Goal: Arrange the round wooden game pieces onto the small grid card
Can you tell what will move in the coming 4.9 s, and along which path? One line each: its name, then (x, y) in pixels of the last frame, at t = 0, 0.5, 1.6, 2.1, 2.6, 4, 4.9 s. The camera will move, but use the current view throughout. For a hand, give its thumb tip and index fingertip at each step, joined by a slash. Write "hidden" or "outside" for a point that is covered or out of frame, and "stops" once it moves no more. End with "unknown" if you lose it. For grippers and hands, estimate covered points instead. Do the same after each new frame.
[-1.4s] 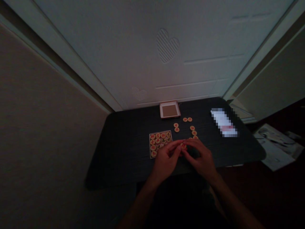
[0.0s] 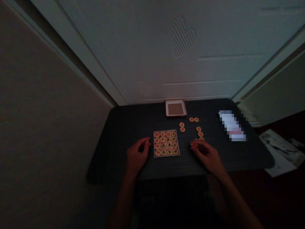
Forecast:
round wooden game piece: (193, 144) (187, 145) (165, 146) (164, 147) (164, 147) hidden hidden
left hand: (149, 142)/(149, 138) (149, 143)/(149, 139) (148, 143)/(150, 139) (151, 145)/(152, 140) (153, 146)/(154, 143) (157, 149)/(165, 142) (181, 127)/(187, 124)
right hand: (193, 149)/(192, 143) (188, 147)/(186, 144) (164, 146)/(166, 146) (168, 155)/(163, 150) (168, 153)/(162, 149) (195, 149)/(190, 147) (213, 145)/(212, 146)

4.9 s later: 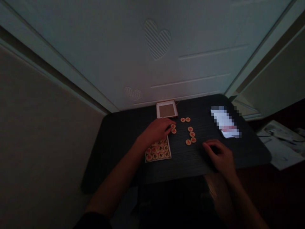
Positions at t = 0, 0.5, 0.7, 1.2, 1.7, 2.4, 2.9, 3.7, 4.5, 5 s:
round wooden game piece: (174, 131) (174, 131) (174, 131) (174, 131) (181, 134) (183, 143) (184, 142) (185, 140) (181, 148) (172, 150)
left hand: (172, 129)/(177, 126) (172, 126)/(175, 127) (173, 126)/(176, 127) (175, 131)/(175, 130) (181, 138)/(184, 137) (184, 144)/(186, 144) (178, 127)/(188, 136) (183, 135)/(190, 132) (182, 147)/(179, 146) (171, 151)/(169, 148)
right hand: (204, 145)/(205, 147) (204, 145)/(203, 146) (204, 145)/(203, 146) (204, 144)/(203, 147) (204, 145)/(203, 147) (204, 144)/(203, 146) (187, 154)/(184, 149) (187, 147)/(185, 140) (179, 154)/(179, 146) (175, 157)/(168, 146)

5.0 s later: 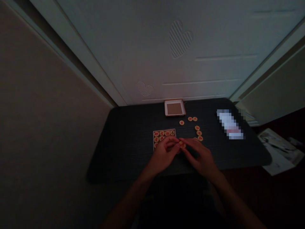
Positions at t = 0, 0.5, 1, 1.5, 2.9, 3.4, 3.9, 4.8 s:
round wooden game piece: (182, 144) (185, 143) (171, 144) (166, 147) (168, 145) stops
left hand: (182, 145)/(179, 143) (150, 140)/(150, 139) (158, 154)/(157, 146) (156, 151)/(159, 148) (155, 152)/(158, 147) (155, 151)/(158, 147) (155, 151)/(158, 146) (164, 142)/(168, 133)
right hand: (185, 151)/(180, 140) (186, 145)/(183, 143) (173, 146)/(168, 144) (166, 150)/(165, 150) (171, 155)/(167, 152) (170, 159)/(165, 152) (174, 157)/(171, 150) (197, 148)/(195, 145)

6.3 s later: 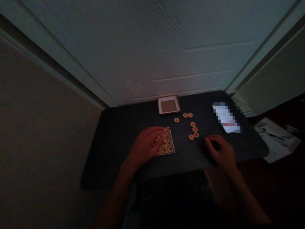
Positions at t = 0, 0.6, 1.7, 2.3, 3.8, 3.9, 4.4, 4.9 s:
round wooden game piece: (185, 115) (185, 115) (185, 115) (194, 138) (204, 139) stops
left hand: (163, 139)/(166, 134) (175, 112)/(177, 115) (186, 119)/(186, 115) (194, 138)/(197, 132) (174, 156)/(176, 151) (152, 150)/(155, 146) (144, 145)/(147, 140) (146, 146)/(148, 141)
right hand: (207, 141)/(206, 141) (211, 138)/(209, 144) (209, 139)/(206, 138) (206, 139)/(203, 140) (206, 140)/(205, 133) stops

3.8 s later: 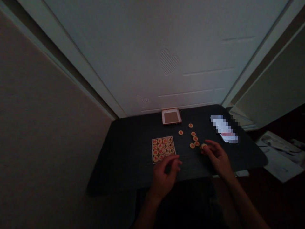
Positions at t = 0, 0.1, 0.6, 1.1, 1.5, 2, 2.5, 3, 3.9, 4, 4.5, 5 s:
round wooden game piece: (204, 147) (204, 146) (203, 147) (204, 146) (204, 146) (191, 144) (167, 144) stops
left hand: (177, 161)/(178, 157) (157, 155)/(159, 152) (149, 151)/(152, 148) (151, 153)/(152, 148) (151, 153)/(153, 149) (151, 153)/(153, 149) (151, 153)/(153, 150) (150, 153)/(153, 150) (150, 152)/(153, 150) (150, 152)/(152, 150) (150, 152)/(151, 150) (167, 146)/(168, 143)
right hand: (205, 147)/(205, 142) (204, 147)/(203, 143) (202, 148)/(202, 144) (203, 148)/(204, 143) (202, 149)/(201, 143) (193, 147)/(189, 141) (169, 145)/(169, 144) (170, 145)/(169, 146) (170, 155)/(165, 149) (171, 155)/(165, 149) (199, 149)/(196, 144) (201, 145)/(199, 140)

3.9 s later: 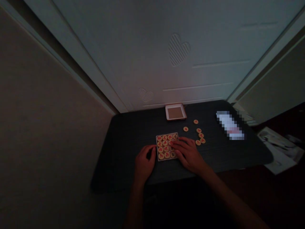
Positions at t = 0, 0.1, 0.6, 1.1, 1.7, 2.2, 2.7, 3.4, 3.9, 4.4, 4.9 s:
round wooden game piece: (186, 128) (186, 128) (186, 128) (186, 128) (186, 128) (186, 128) (185, 129) (195, 135) (197, 140) (199, 143) (198, 146)
left hand: (155, 149)/(157, 147) (155, 149)/(157, 147) (154, 149)/(156, 146) (174, 143)/(175, 140) (170, 140)/(172, 132) (172, 136)/(173, 129) (187, 130)/(189, 128) (195, 138)/(199, 135) (200, 144)/(198, 139) (199, 143)/(197, 140) (197, 147)/(195, 144)
right hand: (176, 152)/(171, 145) (177, 152)/(171, 145) (206, 146)/(203, 141) (207, 142)/(204, 137) (204, 144)/(203, 139) (204, 144)/(203, 139) (205, 143)/(204, 139) (207, 143)/(204, 138) (206, 146)/(203, 142) (202, 148)/(201, 144) (201, 150)/(197, 144)

